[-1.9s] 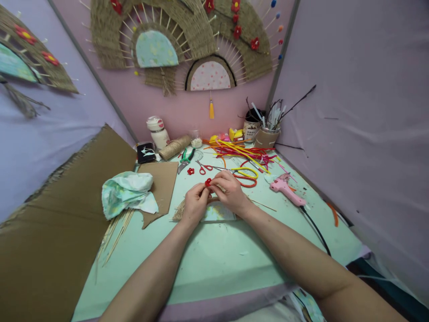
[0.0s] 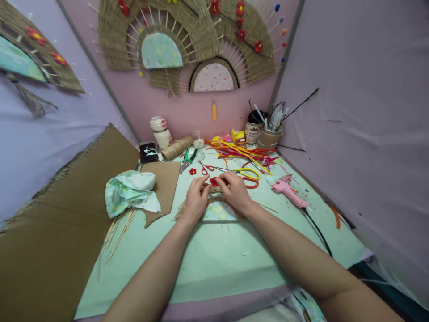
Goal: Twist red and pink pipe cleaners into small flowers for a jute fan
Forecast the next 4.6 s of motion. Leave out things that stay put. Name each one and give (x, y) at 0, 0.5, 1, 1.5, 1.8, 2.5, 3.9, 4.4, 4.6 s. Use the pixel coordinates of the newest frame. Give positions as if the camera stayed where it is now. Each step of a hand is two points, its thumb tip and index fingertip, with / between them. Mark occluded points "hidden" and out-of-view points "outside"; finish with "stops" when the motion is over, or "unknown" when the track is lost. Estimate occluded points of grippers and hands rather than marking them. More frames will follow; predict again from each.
red pipe cleaner flower: (213, 182) (212, 184) (207, 182) (213, 185) (215, 193) (215, 199) (207, 194) stops
thin white flower stamens: hidden hidden hidden hidden hidden hidden (207, 142) (208, 153) (207, 153)
left hand: (209, 185)/(211, 178) (213, 187)/(214, 183) (209, 183)/(209, 181) (214, 185)/(216, 186) (213, 198)/(220, 191) (213, 202)/(220, 200) (204, 162)/(206, 163) (208, 149)/(208, 154) (205, 148)/(204, 154)
right hand: (217, 179)/(218, 184) (215, 184)/(217, 190) (214, 181)/(216, 186) (222, 174)/(221, 180) (239, 169)/(239, 173) (215, 153)/(217, 154) (209, 148)/(209, 151) (212, 151)/(213, 156) (215, 153)/(216, 158)

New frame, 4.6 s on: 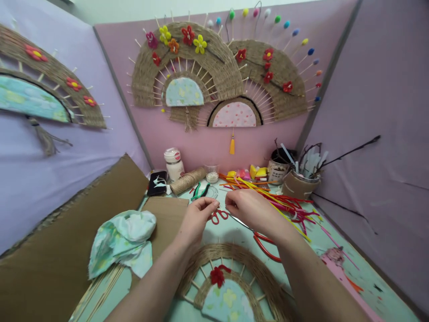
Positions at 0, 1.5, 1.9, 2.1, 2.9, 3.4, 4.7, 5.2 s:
thin white flower stamens: (222, 205) (225, 198) (223, 199) (222, 198) (222, 199) (217, 197) (221, 198) (219, 201)
left hand: (220, 201)/(218, 205) (227, 201)/(226, 199) (225, 201)/(221, 205) (222, 201)/(218, 203) (223, 202)/(219, 203) (219, 200)/(216, 195) (222, 201)/(221, 202) (224, 205)/(222, 202)
right hand: (233, 206)/(233, 213) (229, 198)/(230, 201) (226, 199)/(228, 203) (228, 194)/(229, 198) (225, 197)/(225, 201) (231, 188)/(232, 193) (225, 196)/(222, 200) (222, 202)/(221, 206)

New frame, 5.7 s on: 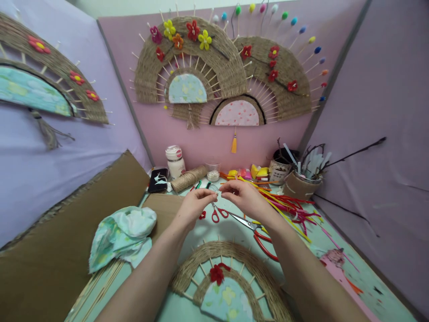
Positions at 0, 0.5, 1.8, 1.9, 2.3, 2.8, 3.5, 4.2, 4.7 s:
left hand: (219, 195)/(218, 196) (218, 194)/(218, 195) (220, 195)/(219, 197) (220, 193)/(219, 195) (217, 189)/(216, 190) (215, 188)/(215, 188) (221, 191)/(222, 194) (222, 192)/(220, 197) (220, 195)/(218, 189)

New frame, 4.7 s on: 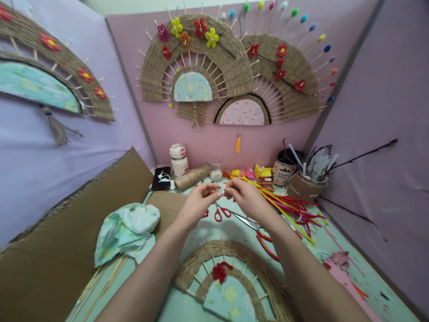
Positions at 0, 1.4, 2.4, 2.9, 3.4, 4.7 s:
red pipe cleaner flower: (220, 272) (220, 272) (225, 211) (213, 188) stops
thin white flower stamens: (223, 191) (220, 191) (233, 183) (215, 185) stops
left hand: (225, 194)/(222, 188) (221, 190)/(220, 192) (225, 212)/(227, 211) (216, 188)/(211, 184) (221, 190)/(217, 187) (217, 191)/(214, 185)
right hand: (227, 189)/(226, 194) (223, 192)/(220, 195) (236, 182)/(236, 187) (222, 186)/(220, 191) stops

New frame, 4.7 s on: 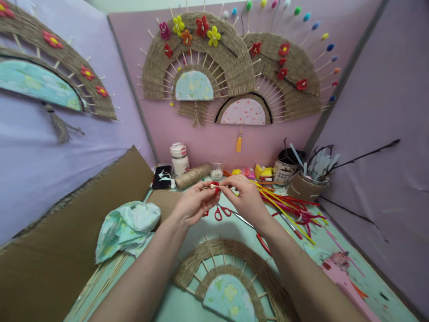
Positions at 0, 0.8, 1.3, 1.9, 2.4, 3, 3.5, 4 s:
left hand: (217, 189)/(214, 184) (220, 189)/(214, 184) (224, 188)/(216, 186) (221, 187)/(217, 185) (217, 187)/(216, 184) (225, 191)/(223, 192) (218, 186)/(216, 186) (220, 185)/(217, 186)

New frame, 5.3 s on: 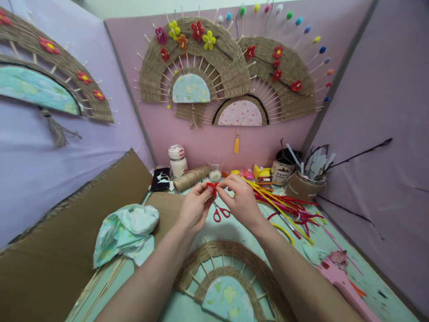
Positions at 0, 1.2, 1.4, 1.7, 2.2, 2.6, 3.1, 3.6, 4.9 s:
red pipe cleaner flower: (212, 189) (217, 194) (215, 192) (215, 193) (211, 189) (211, 188) (213, 187) (212, 187) (218, 197)
left hand: (216, 185)/(213, 186) (219, 195)/(219, 192) (216, 193)/(215, 189) (215, 193)/(216, 189) (213, 186)/(211, 186) (214, 186)/(211, 185) (214, 186)/(212, 185) (213, 187)/(214, 185) (220, 196)/(219, 196)
right hand: (219, 188)/(216, 191) (222, 191)/(221, 196) (223, 189)/(219, 188) (221, 188)/(219, 187) (220, 189)/(220, 193) (219, 193)/(220, 198) (221, 188)/(220, 190) (221, 186)/(219, 183) (219, 193)/(222, 199)

